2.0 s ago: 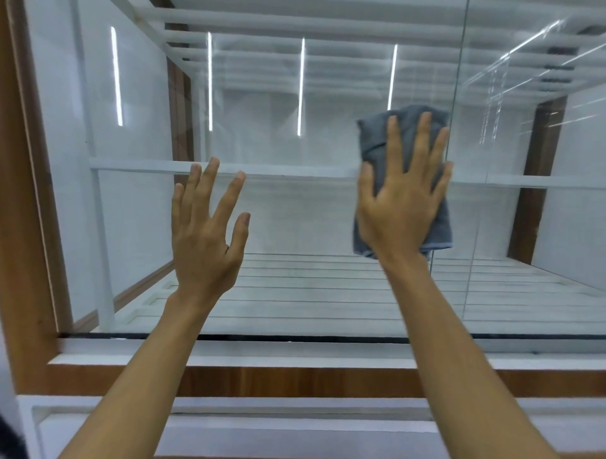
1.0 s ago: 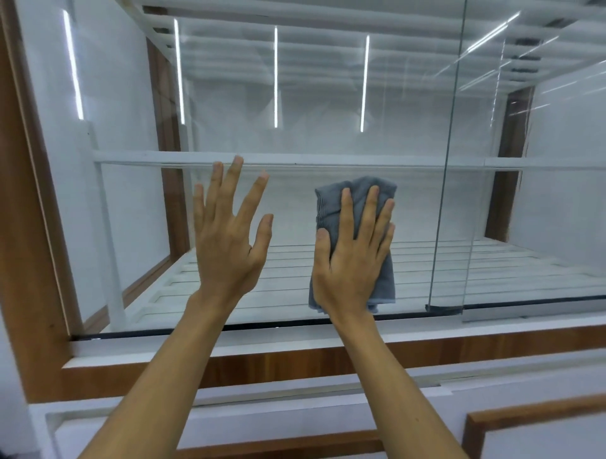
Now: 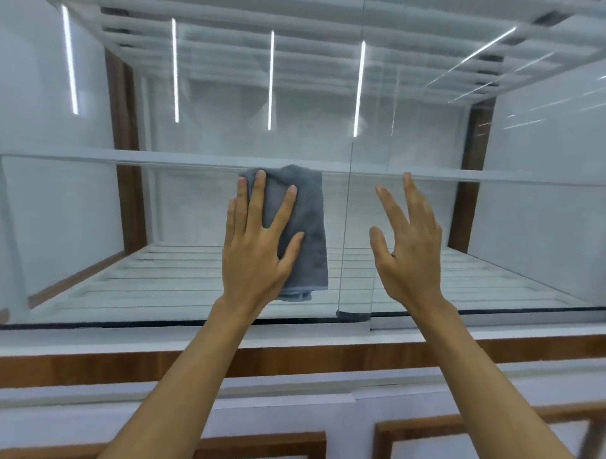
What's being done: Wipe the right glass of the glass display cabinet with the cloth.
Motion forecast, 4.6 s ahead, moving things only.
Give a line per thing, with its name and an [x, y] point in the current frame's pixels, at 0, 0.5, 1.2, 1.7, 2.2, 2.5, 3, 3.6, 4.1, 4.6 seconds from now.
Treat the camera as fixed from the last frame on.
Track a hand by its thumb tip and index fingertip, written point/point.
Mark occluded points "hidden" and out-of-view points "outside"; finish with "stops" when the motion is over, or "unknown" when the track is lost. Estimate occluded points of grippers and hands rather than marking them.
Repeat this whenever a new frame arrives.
folded blue-grey cloth: [286, 233] [370, 109] outside outside outside outside outside outside outside outside
left hand: [299, 226]/[283, 182] [390, 102]/[369, 49] outside outside outside outside outside outside outside outside
right hand: [373, 224]/[382, 184] [451, 110]/[464, 67] outside outside outside outside outside outside outside outside

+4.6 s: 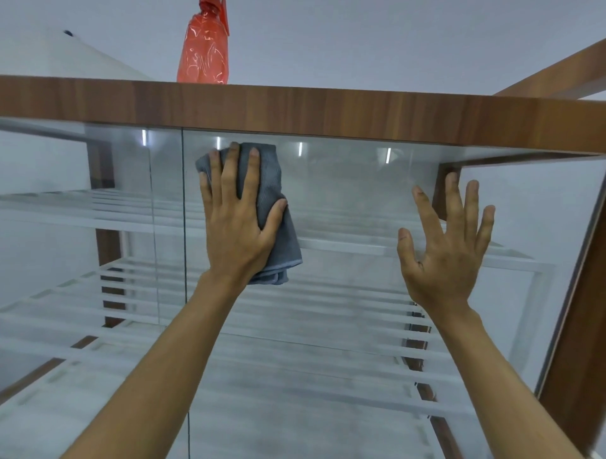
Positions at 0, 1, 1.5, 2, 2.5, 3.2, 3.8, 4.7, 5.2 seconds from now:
folded blue-grey cloth: [249, 213] [236, 261] [285, 239] [419, 233] [418, 237] [500, 261] [395, 225] [386, 260] [473, 237]
left hand: [280, 191]/[246, 148] [260, 245]/[235, 204] [313, 219]/[294, 175] [451, 214]/[440, 166] [439, 212]/[422, 170] [530, 253]/[528, 204] [424, 197]/[396, 155] [406, 239]/[387, 196] [513, 218]/[495, 169]
right hand: [406, 223]/[424, 184] [412, 231]/[427, 193] [514, 226]/[538, 188] [559, 234]/[584, 189] [561, 237]/[581, 197] [569, 237]/[597, 196] stops

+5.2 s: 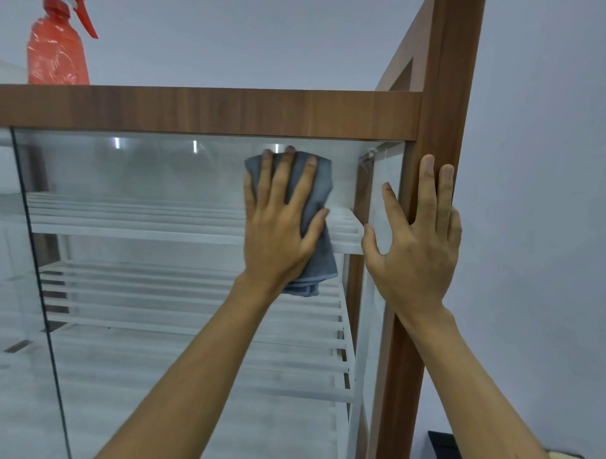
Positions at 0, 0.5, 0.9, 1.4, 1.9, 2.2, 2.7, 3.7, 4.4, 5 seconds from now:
folded blue-grey cloth: [291, 222] [296, 273] [212, 292] [71, 305] [75, 304] [120, 299] [103, 327] [152, 319] [98, 303] [190, 314]
left hand: [325, 203]/[304, 157] [324, 258]/[311, 214] [233, 275]/[224, 236] [96, 287]/[82, 248] [105, 285]/[81, 249] [150, 282]/[132, 244] [133, 309]/[115, 272] [176, 306]/[166, 267] [128, 280]/[102, 245] [218, 296]/[201, 257]
right hand: [374, 220]/[394, 184] [372, 219]/[391, 184] [280, 272]/[286, 236] [168, 307]/[177, 271] [165, 303]/[174, 267] [182, 298]/[198, 265] [196, 301]/[206, 269] [207, 302]/[221, 270] [204, 301]/[219, 270] [288, 309]/[298, 280]

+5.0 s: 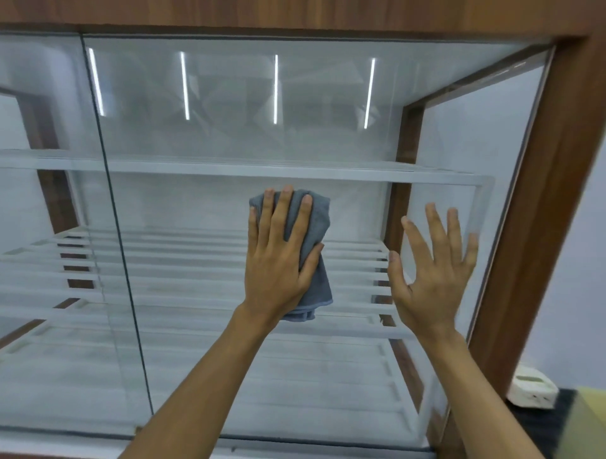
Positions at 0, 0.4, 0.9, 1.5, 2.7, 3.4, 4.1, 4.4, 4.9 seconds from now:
folded blue-grey cloth: [291, 255] [323, 260] [351, 255] [412, 252] [433, 250] [338, 242] [445, 263] [356, 272] [199, 298]
left hand: [318, 236]/[300, 192] [348, 242]/[330, 199] [374, 236]/[361, 194] [438, 234]/[430, 191] [457, 237]/[449, 193] [361, 214]/[326, 175] [464, 253]/[466, 212] [378, 253]/[366, 215] [222, 278]/[205, 238]
right hand: [395, 246]/[408, 214] [446, 238]/[461, 205] [489, 229]/[516, 192] [489, 235]/[540, 189] [489, 233]/[548, 189] [486, 233]/[540, 190] [487, 240]/[543, 191] [434, 267]/[456, 221] [319, 293]/[336, 256]

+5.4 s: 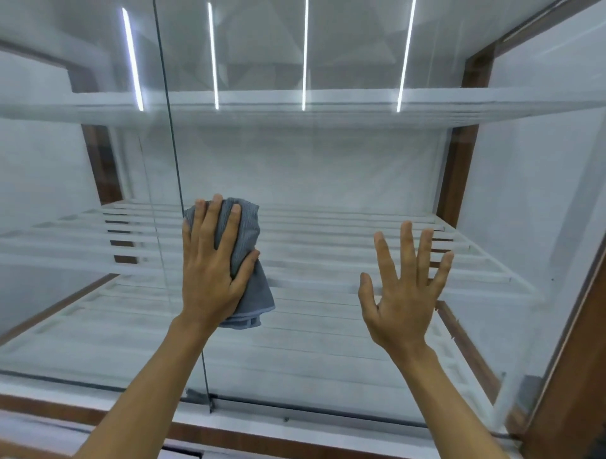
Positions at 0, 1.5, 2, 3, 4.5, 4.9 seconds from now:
folded blue-grey cloth: [228, 263] [266, 267] [278, 290] [408, 277] [491, 299] [508, 319]
left hand: [253, 243]/[229, 199] [294, 245]/[268, 203] [302, 273]/[290, 230] [440, 254]/[422, 206] [535, 284]/[531, 237] [544, 307]/[545, 260]
right hand: [367, 265]/[385, 226] [369, 267]/[383, 229] [382, 274]/[391, 235] [527, 274]/[552, 234] [574, 312]/outside [580, 316]/outside

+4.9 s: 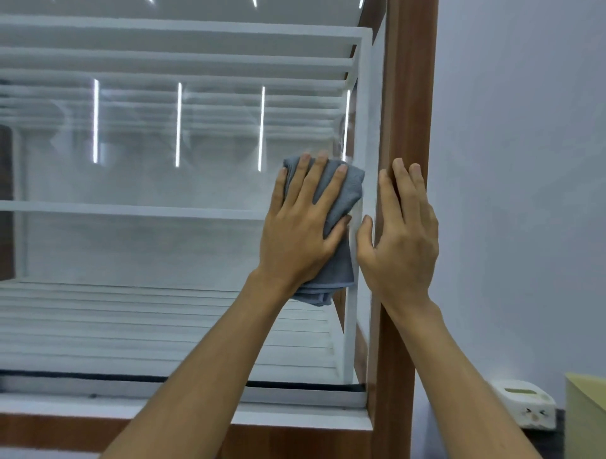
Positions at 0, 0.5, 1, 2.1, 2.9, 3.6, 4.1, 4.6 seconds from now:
folded blue-grey cloth: [319, 230] [226, 212] [325, 237] [237, 222] [33, 297] [49, 329] [57, 280] [38, 323]
left hand: [344, 211]/[334, 163] [255, 184]/[229, 139] [351, 221]/[345, 174] [239, 193]/[246, 157] [73, 277]/[49, 231] [83, 306]/[72, 263] [88, 253]/[69, 211] [73, 298]/[53, 256]
right hand: [372, 214]/[392, 169] [364, 216]/[390, 169] [369, 220]/[391, 171] [322, 239]/[338, 190] [150, 278]/[160, 235] [155, 281]/[164, 240] [165, 287]/[176, 246] [164, 286]/[178, 244]

